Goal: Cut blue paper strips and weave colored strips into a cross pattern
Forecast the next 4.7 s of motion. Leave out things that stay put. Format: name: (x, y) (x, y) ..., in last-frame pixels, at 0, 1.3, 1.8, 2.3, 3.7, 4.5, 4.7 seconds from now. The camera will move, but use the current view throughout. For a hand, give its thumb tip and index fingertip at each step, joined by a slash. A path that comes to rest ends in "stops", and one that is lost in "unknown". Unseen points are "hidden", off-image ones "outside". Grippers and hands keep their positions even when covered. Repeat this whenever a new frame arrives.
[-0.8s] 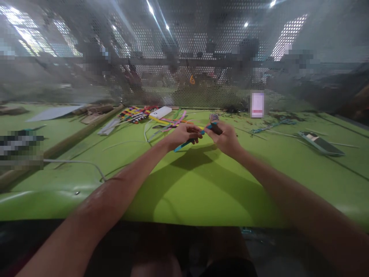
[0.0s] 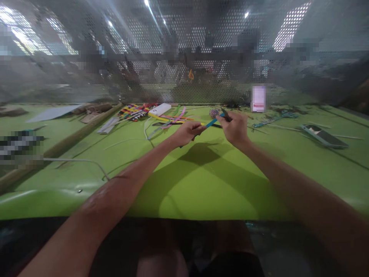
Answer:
blue paper strip: (208, 126) (216, 121) (222, 115) (218, 106) (201, 108) (206, 107) (207, 111)
knife with dark blade and colorful wrapped handle: (226, 117) (243, 109) hidden hidden (208, 132) (205, 132) (205, 132)
left hand: (206, 127)/(197, 134) (208, 126)/(200, 135) (215, 120)/(203, 136) (211, 121)/(208, 126) (198, 105)/(197, 124) (203, 111)/(201, 127) (207, 112)/(202, 130)
right hand: (217, 116)/(223, 124) (227, 107)/(232, 115) unknown

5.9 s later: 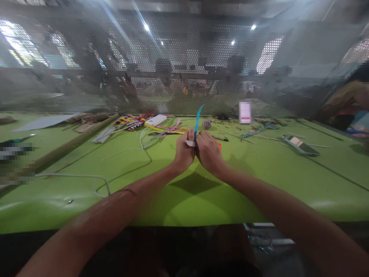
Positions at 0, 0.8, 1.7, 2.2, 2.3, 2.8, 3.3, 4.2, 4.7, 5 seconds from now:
blue paper strip: (197, 124) (197, 124) (197, 125) (194, 126) (194, 126) (191, 124) (191, 124) (196, 123) (199, 129) (209, 137)
knife with dark blade and colorful wrapped handle: (195, 145) (195, 144) (195, 144) (196, 142) (201, 141) (203, 141) (202, 141) (207, 136) (209, 134) (227, 123)
left hand: (195, 127)/(194, 141) (192, 128)/(194, 140) (195, 127)/(194, 141) (195, 124)/(193, 139) (193, 124)/(193, 139) (190, 122)/(191, 137) (190, 125)/(190, 137) (198, 125)/(196, 140) (200, 127)/(196, 143) (210, 136)/(203, 149)
right hand: (197, 141)/(193, 145) (196, 140)/(192, 144) (197, 140)/(193, 146) (196, 140)/(198, 147) (196, 137)/(202, 146) (194, 138)/(195, 142) (195, 140)/(196, 142) (201, 136)/(198, 135) (202, 133)/(207, 138) (222, 122)/(227, 127)

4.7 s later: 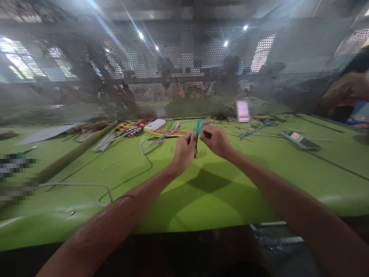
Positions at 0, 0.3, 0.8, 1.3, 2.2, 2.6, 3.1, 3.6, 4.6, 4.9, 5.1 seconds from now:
blue paper strip: (198, 131) (208, 138) (222, 151) (204, 169) (198, 168) stops
knife with dark blade and colorful wrapped handle: (208, 135) (226, 123) (251, 118) (242, 122) (217, 136) (219, 135) (216, 135) (212, 136) (212, 135) (214, 135) (217, 131)
left hand: (198, 129)/(196, 145) (208, 138)/(203, 151) (222, 166)/(203, 170) (204, 184)/(185, 177) (200, 137)/(200, 143) (198, 146)/(200, 132) (206, 147)/(203, 128) (203, 144)/(201, 138) (203, 148)/(199, 148) (201, 146)/(198, 147) (199, 144)/(196, 145)
right hand: (201, 134)/(206, 139) (220, 122)/(225, 127) (248, 117)/(246, 120) unknown

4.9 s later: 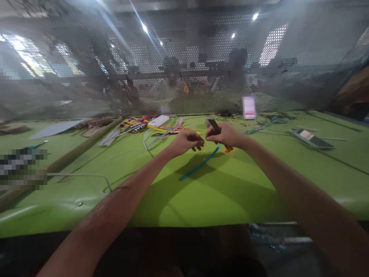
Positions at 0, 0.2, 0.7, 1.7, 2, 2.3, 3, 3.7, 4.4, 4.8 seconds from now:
knife with dark blade and colorful wrapped handle: (218, 132) (221, 127) (239, 120) (222, 128) (222, 126) (223, 127) (217, 138) (214, 138) stops
left hand: (205, 143)/(202, 144) (203, 141)/(200, 141) (199, 139)/(195, 140) (205, 127)/(204, 128) (205, 125)/(202, 129) (208, 128)/(204, 130) (212, 130)/(210, 135) (214, 133)/(211, 137) stops
right hand: (206, 141)/(207, 141) (210, 133)/(212, 134) (228, 122)/(230, 122) (203, 130)/(205, 130) (203, 129)/(206, 130) (203, 128)/(208, 130) (211, 137)/(219, 141) stops

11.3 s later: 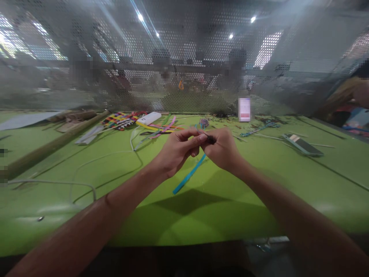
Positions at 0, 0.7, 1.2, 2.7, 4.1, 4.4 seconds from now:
knife with dark blade and colorful wrapped handle: (210, 140) (220, 133) (219, 132) (206, 137) (212, 130) (216, 123)
thin blue paper sliver: hidden hidden hidden hidden (204, 135) (209, 141)
left hand: (213, 137)/(209, 139) (203, 129)/(198, 137) (202, 131)/(197, 137) (199, 133)/(196, 136) (203, 146)/(201, 147) (208, 156)/(204, 155)
right hand: (196, 139)/(202, 152) (205, 131)/(198, 133) (204, 131)/(199, 133) (202, 134)/(200, 136) (210, 129)/(207, 129) (216, 124)/(213, 125)

